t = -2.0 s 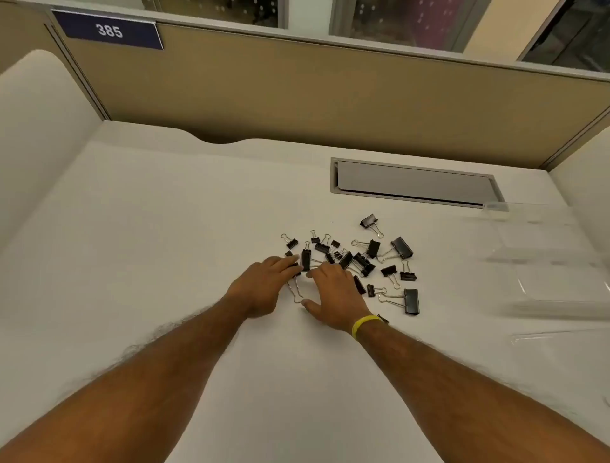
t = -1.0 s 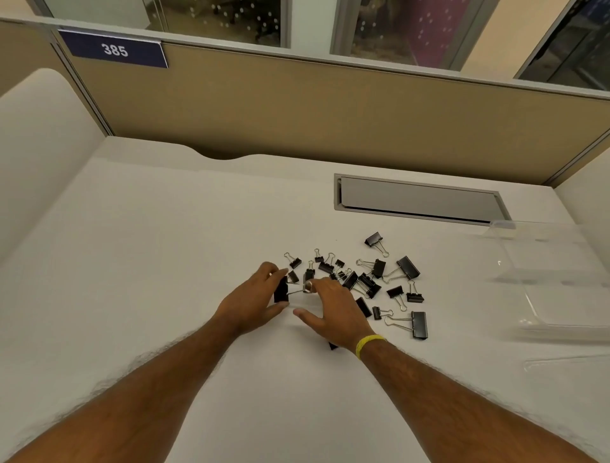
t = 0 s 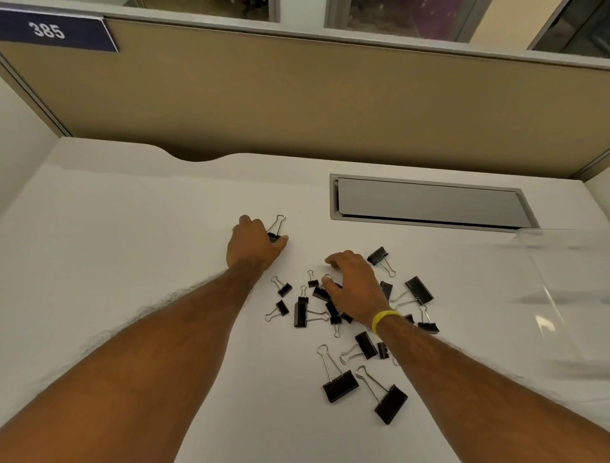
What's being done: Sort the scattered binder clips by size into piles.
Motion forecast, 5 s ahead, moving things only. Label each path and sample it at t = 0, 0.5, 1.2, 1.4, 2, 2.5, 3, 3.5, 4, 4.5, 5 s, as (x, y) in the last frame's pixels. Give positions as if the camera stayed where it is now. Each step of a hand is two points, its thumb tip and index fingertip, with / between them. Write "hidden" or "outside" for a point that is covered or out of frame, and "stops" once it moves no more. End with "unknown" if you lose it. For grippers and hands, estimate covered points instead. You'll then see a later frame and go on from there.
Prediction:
medium black binder clip: (379, 257) (374, 257) (284, 285) (239, 304) (211, 334) (221, 335) (221, 335) (211, 333) stops
medium black binder clip: (301, 314) (301, 314) (301, 314) (301, 314) (301, 314) (299, 317) (264, 348) (236, 341) stops
small black binder clip: (284, 288) (284, 288) (284, 288) (284, 288) (284, 288) (284, 288) (284, 288) (284, 288) (284, 288) (283, 297) (281, 307)
left hand: (286, 235)/(259, 232) (283, 254)/(271, 242) (288, 285)/(283, 275) (243, 305)/(238, 297) (214, 325)/(206, 328) (196, 313)/(201, 331) (203, 324)/(204, 326) (213, 330)/(205, 326) (201, 325)/(195, 324) (201, 324)/(199, 320) (200, 331)/(197, 328)
right hand: (325, 278)/(327, 262) (371, 261)/(373, 244) (283, 303)/(276, 250) (280, 312)/(275, 270) (304, 331)/(310, 300) (288, 328)/(300, 304) (269, 358)/(256, 336) (260, 344)/(224, 333) (285, 315)/(286, 285) (286, 309)/(271, 300) (286, 310)/(277, 310)

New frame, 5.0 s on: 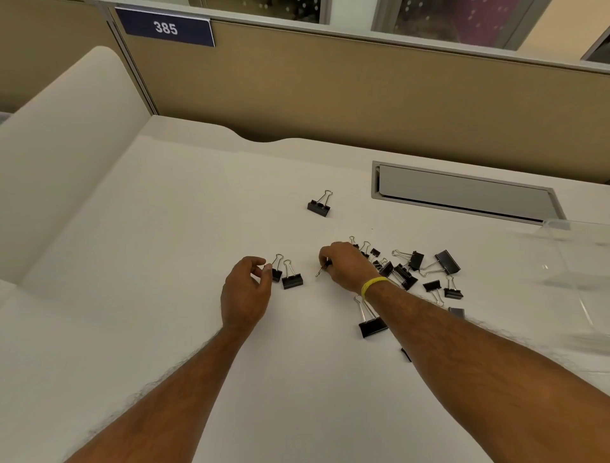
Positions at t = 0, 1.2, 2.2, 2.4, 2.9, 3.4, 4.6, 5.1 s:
small black binder clip: (327, 262) (298, 346) stops
small black binder clip: (321, 268) (277, 346) stops
tiny black binder clip: (344, 261) (344, 261) (344, 261) (344, 261) (345, 261) hidden (324, 248) (320, 247)
left hand: (267, 265)/(263, 263) (269, 332)/(266, 345) (300, 304)/(298, 308) (322, 281)/(319, 277) (349, 263)/(346, 244) (335, 255)/(335, 251) (326, 247)/(326, 239) (323, 248)/(322, 242)
right hand: (331, 264)/(323, 264) (300, 349)/(299, 327) (348, 306)/(345, 296) (368, 286)/(365, 279) (385, 252)/(380, 248) (383, 247)/(380, 243) (362, 240)/(354, 238) (351, 245)/(347, 239)

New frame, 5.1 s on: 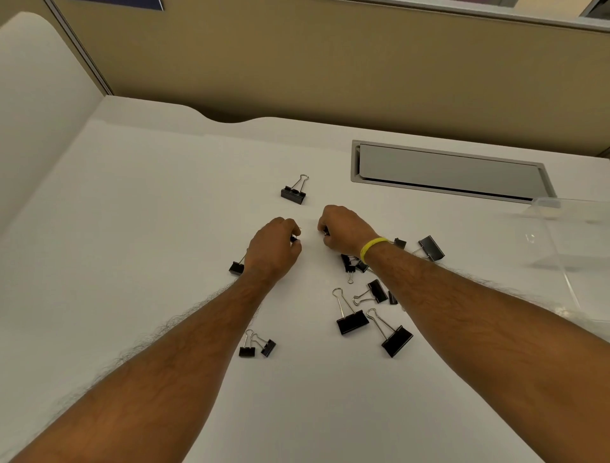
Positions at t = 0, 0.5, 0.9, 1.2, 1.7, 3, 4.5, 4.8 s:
tiny black binder clip: (294, 239) (297, 236) (310, 246) (315, 287) (323, 372) (325, 391) stops
tiny black binder clip: (326, 230) (330, 226) (318, 247) (322, 290) (329, 375) (336, 407) stops
large black binder clip: (351, 320) (351, 320) (351, 320) (351, 320) (351, 320) (351, 320) (313, 312) (311, 309)
large black binder clip: (396, 339) (396, 339) (396, 339) (396, 339) (396, 339) (396, 339) (351, 324) (357, 317)
left hand: (296, 240)/(296, 233) (304, 237)/(301, 230) (318, 252)/(311, 240) (312, 297)/(308, 285) (330, 386)/(327, 370) (340, 389)/(335, 353) (308, 321)/(313, 314) (303, 315)/(309, 309)
right hand: (328, 234)/(324, 228) (317, 234)/(317, 229) (318, 244)/(313, 241) (306, 289)/(306, 286) (333, 381)/(334, 374) (390, 374)/(403, 346) (335, 337)/(360, 307) (345, 321)/(360, 311)

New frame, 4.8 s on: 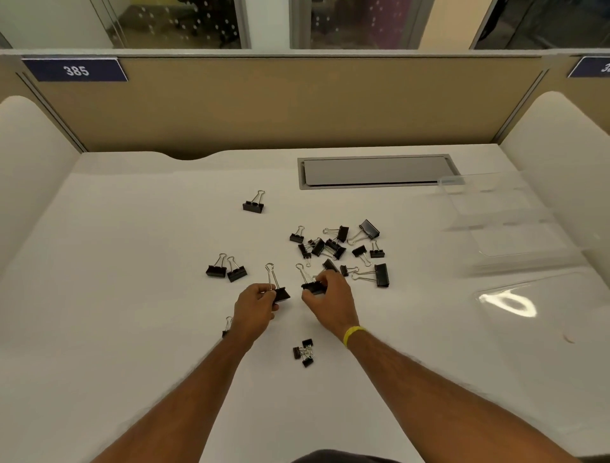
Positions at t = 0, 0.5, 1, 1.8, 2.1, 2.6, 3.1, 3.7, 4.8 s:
large black binder clip: (279, 293) (288, 287) (286, 285) (280, 266) (264, 241) (239, 211) (242, 211) (234, 207) (233, 210)
large black binder clip: (314, 286) (304, 287) (297, 285) (290, 265) (274, 240) (247, 212) (246, 205) (237, 202) (236, 202)
large black binder clip: (380, 275) (380, 275) (376, 275) (367, 260) (319, 228) (273, 204) stops
left hand: (270, 292)/(275, 288) (298, 283)/(296, 285) (291, 283)/(285, 279) (281, 262)/(276, 258) (266, 236)/(262, 232) (239, 204)/(235, 200) (237, 196)/(238, 192) (235, 206)/(230, 194) (280, 256)/(277, 233)
right hand: (304, 291)/(315, 282) (293, 299)/(304, 281) (366, 284)/(367, 262) (354, 263)/(364, 245) (309, 231)/(320, 218) (264, 206)/(273, 196) (259, 209)/(271, 194) (260, 219)/(273, 196) (371, 236)/(359, 218)

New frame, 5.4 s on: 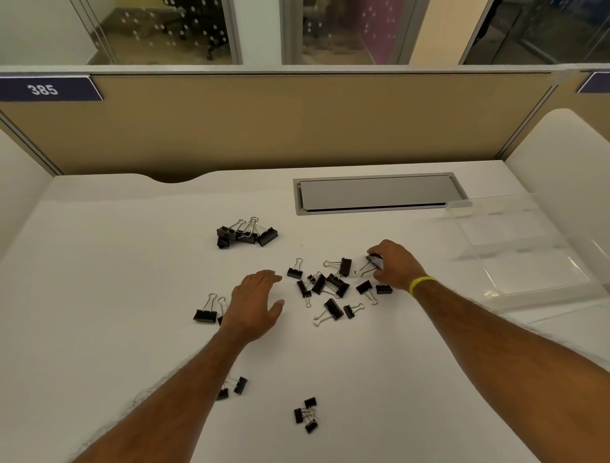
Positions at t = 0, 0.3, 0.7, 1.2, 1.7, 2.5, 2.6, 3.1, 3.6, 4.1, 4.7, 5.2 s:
large black binder clip: (376, 261) (362, 245) (287, 230) (261, 224) (265, 219) stops
medium black binder clip: (333, 309) (333, 309) (333, 309) (333, 309) (333, 309) (333, 309) (333, 309) (333, 309) (328, 315) (309, 299) (279, 295) (294, 293)
left hand: (281, 299)/(279, 275) (278, 294)/(276, 271) (256, 276)/(249, 250) (240, 262)/(233, 236) (248, 270)/(244, 244) (291, 321)/(284, 283) (296, 329)/(289, 290) (308, 345)/(303, 305) (302, 338)/(297, 303) (315, 301)/(313, 306) (286, 294)/(285, 296) (301, 293)/(303, 293)
right hand: (379, 271)/(371, 252) (357, 258)/(362, 237) (280, 243)/(288, 224) (254, 235)/(264, 222) (274, 243)/(278, 228) (324, 317)/(332, 280) (334, 326)/(341, 290) (340, 338)/(342, 318) (330, 325)/(326, 301) (308, 318)/(315, 293) (317, 292)/(316, 272) (322, 281)/(321, 283)

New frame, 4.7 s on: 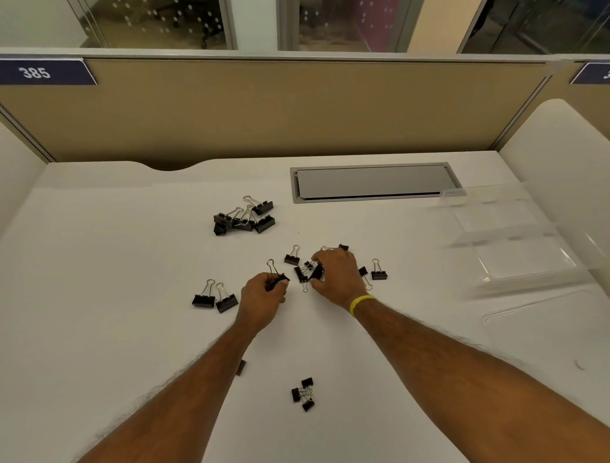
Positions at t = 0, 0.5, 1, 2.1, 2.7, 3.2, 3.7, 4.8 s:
medium black binder clip: (276, 281) (291, 278) (309, 276) (334, 222) stops
medium black binder clip: (316, 272) (321, 271) (331, 270) (341, 223) (345, 216) stops
medium black binder clip: (343, 248) (343, 248) (343, 248) (343, 248) (343, 248) (343, 253) (357, 216) (361, 214)
left hand: (283, 279)/(282, 281) (298, 278)/(300, 278) (311, 278)/(317, 275) (317, 227)/(317, 221) (314, 236)/(313, 229) (319, 250)/(319, 241) (314, 248)/(314, 239) (313, 265)/(314, 256)
right hand: (313, 278)/(313, 259) (319, 266)/(318, 267) (331, 264)/(330, 259) (339, 215)/(338, 218) (349, 232)/(351, 229) (336, 263)/(340, 244) (348, 219)/(360, 211) (358, 265)/(358, 255)

